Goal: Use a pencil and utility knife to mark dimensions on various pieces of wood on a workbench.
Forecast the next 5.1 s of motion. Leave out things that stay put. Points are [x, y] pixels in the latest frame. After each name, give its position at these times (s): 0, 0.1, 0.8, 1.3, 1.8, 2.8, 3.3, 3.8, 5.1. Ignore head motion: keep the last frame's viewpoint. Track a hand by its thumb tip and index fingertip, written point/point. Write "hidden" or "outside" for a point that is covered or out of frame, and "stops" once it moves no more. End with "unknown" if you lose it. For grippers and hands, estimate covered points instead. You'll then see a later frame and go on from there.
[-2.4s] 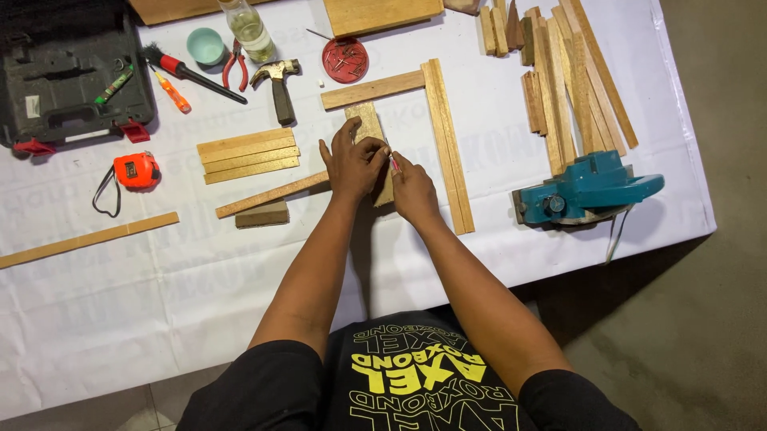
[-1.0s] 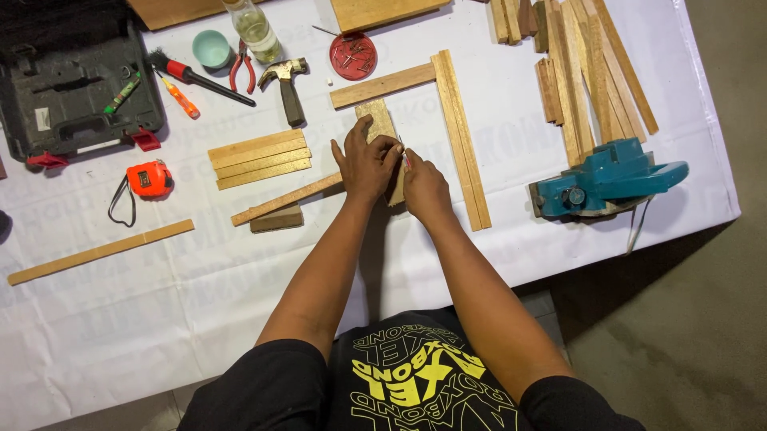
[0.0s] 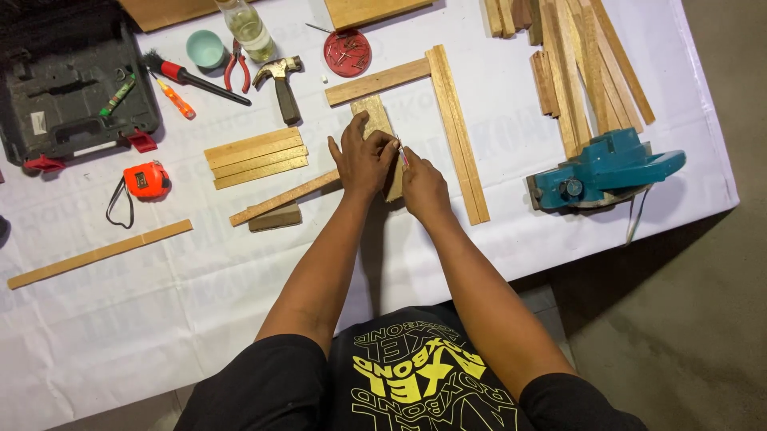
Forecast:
pink utility knife: [404, 158] [403, 155] [413, 167] [421, 159] [422, 163] [404, 153] [402, 159] [412, 163] [411, 159]
long thin wooden strip: [314, 184] [314, 184] [318, 185] [320, 185] [315, 184] [300, 187] [296, 186] [298, 183] [310, 181]
left hand: [397, 144]/[390, 144] [398, 143]/[391, 144] [401, 145]/[392, 146] [400, 160]/[391, 144] [394, 163]/[386, 146] [356, 177]/[352, 153] [346, 179]/[346, 163] [350, 181]/[355, 166] [393, 154]/[385, 143]
right hand: [408, 168]/[407, 147] [406, 161]/[405, 143] [413, 170]/[414, 152] [402, 157]/[407, 153] [406, 163]/[416, 169] [388, 157]/[390, 138] [384, 162]/[386, 150] [392, 164]/[394, 151] [410, 163]/[408, 144]

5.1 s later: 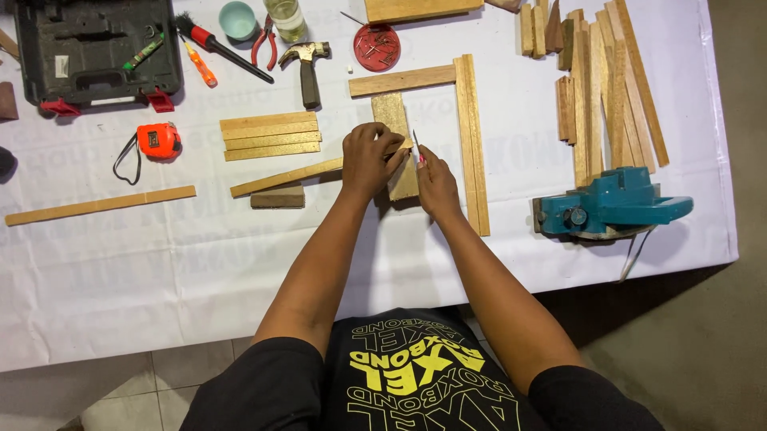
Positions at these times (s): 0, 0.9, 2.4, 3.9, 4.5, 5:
pink utility knife: [422, 159] [422, 167] [414, 162] [415, 160] [422, 178] [427, 217]
left hand: [406, 152]/[399, 141] [409, 144]/[400, 140] [406, 141]/[399, 141] [407, 143]/[397, 144] [405, 153]/[396, 140] [356, 175]/[358, 157]
right hand: [421, 163]/[421, 145] [419, 172]/[418, 150] [412, 171]/[414, 147] [415, 164]/[413, 145] [421, 185]/[422, 166] [398, 170]/[396, 145]

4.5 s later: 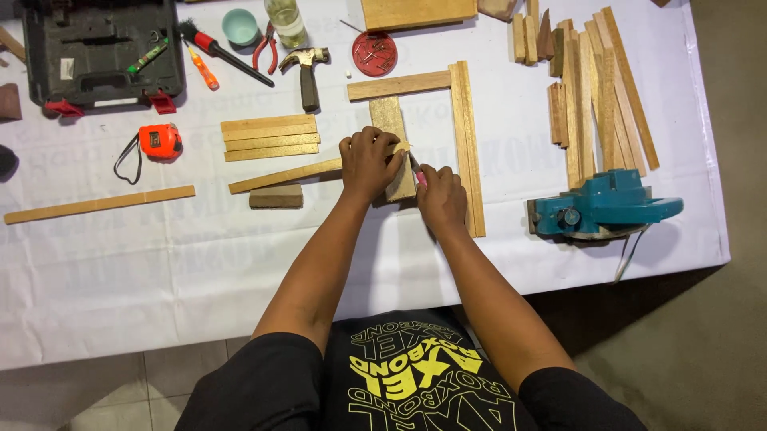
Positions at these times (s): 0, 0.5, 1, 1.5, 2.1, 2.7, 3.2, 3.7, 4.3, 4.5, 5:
pink utility knife: [421, 178] [425, 215] [425, 215] [425, 215] [425, 215] [425, 215] [422, 196] [423, 211] [363, 181] [368, 168] [336, 156]
long thin wooden strip: [320, 168] [314, 177] [369, 159] [423, 153] [439, 153] [444, 150] [453, 151] [448, 156] [441, 157] [448, 157] [446, 151]
left hand: [404, 154]/[395, 142] [356, 176]/[358, 158] [382, 166]/[387, 152] [424, 160]/[430, 148] [422, 157]/[432, 146] [435, 158]/[436, 142] [406, 173]/[413, 148] [372, 173]/[373, 156] [367, 162]/[356, 167] [385, 159]/[374, 158] [341, 152]/[341, 140]
right hand: [420, 187]/[421, 167] [397, 170]/[395, 146] [434, 158]/[433, 141] [440, 161]/[439, 144] [452, 150]/[453, 144] [454, 154]/[459, 146] [416, 198]/[426, 183] [424, 212]/[430, 188] [370, 183]/[379, 172] [379, 170]/[386, 167] [369, 167]/[365, 152]

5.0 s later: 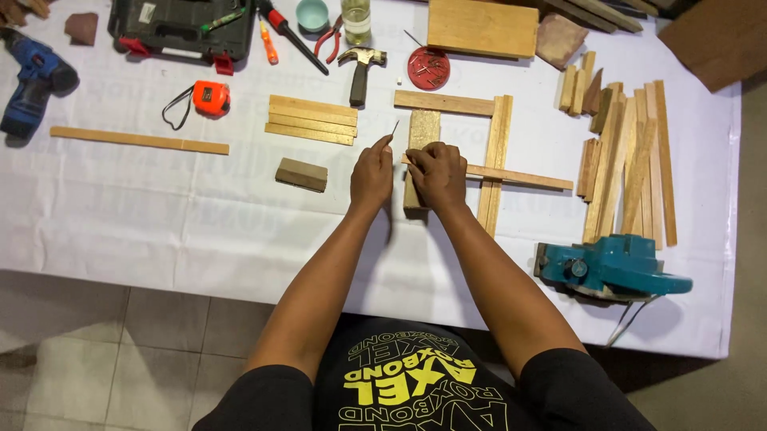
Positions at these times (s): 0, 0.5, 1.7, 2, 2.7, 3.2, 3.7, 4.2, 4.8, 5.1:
pink utility knife: [386, 146] [390, 170] [406, 157] stops
left hand: [388, 146]/[390, 136] [393, 169]/[391, 155] [407, 162]/[403, 145] stops
right hand: [409, 168]/[410, 153] [415, 157]/[414, 149] [418, 154]/[417, 142] stops

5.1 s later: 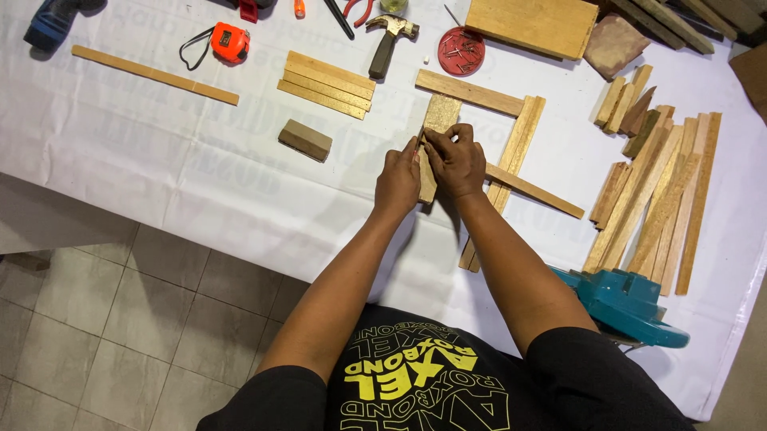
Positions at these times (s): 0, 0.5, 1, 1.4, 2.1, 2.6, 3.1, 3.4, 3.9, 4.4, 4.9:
pink utility knife: [416, 152] [405, 145] [401, 156] [397, 185] [380, 194] stops
long thin wooden strip: [502, 176] [501, 177] [506, 177] [507, 177] [501, 186] [459, 157] [349, 136] [285, 132] [243, 126] [206, 112] [203, 106]
left hand: [417, 158]/[416, 138] [407, 150]/[403, 134] [404, 161]/[398, 145] [406, 172]/[396, 152] [457, 173]/[472, 168] [429, 164]/[435, 141] [313, 142]/[310, 122] [244, 137]/[238, 117] [195, 129]/[194, 112] [155, 107]/[155, 92] [153, 100]/[155, 85]
right hand: [424, 146]/[427, 133] [426, 148]/[429, 134] [426, 147]/[428, 134] [444, 162]/[450, 142] [492, 192]/[498, 177] [467, 165]/[475, 157] [346, 153]/[349, 137] [281, 147]/[278, 131] [245, 139]/[235, 125] [198, 121]/[191, 110] [198, 110]/[191, 98]

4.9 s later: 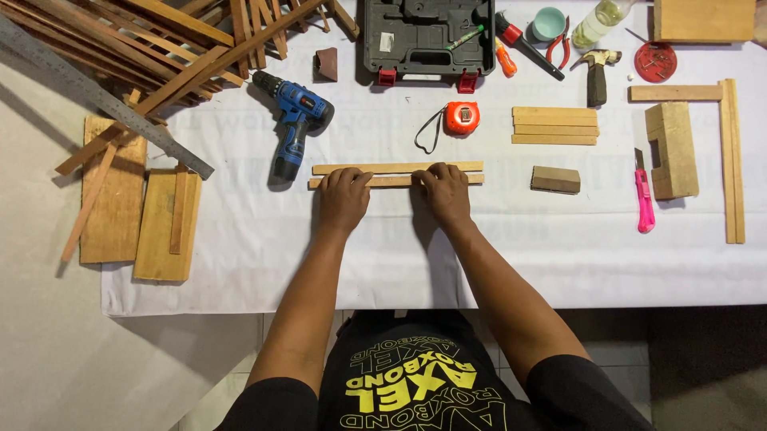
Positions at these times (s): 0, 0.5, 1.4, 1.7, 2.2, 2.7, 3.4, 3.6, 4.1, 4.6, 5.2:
long thin wooden strip: [395, 182] [395, 182] [396, 190] [367, 196] stops
long thin wooden strip: [727, 162] [727, 162] [727, 162] [727, 162] [727, 162] [727, 162] [727, 162] [711, 189] [702, 183] [722, 169] [719, 187]
left hand: [367, 189]/[370, 174] [366, 188]/[366, 170] [434, 193]/[435, 172] [498, 202]/[504, 182] [582, 218]/[591, 199] [660, 222]/[673, 202] [702, 192]/[704, 176] [694, 188]/[687, 173] [685, 180]/[666, 174] [700, 190]/[685, 178] [646, 169]/[633, 152]
right hand: [420, 186]/[415, 176] [419, 186]/[419, 179] [465, 197]/[467, 185] [518, 205]/[523, 194] [592, 219]/[598, 208] [674, 220]/[685, 207] [708, 192]/[714, 182] [696, 191]/[699, 182] [698, 191]/[699, 181] [712, 170]/[706, 155] [683, 187]/[679, 174]

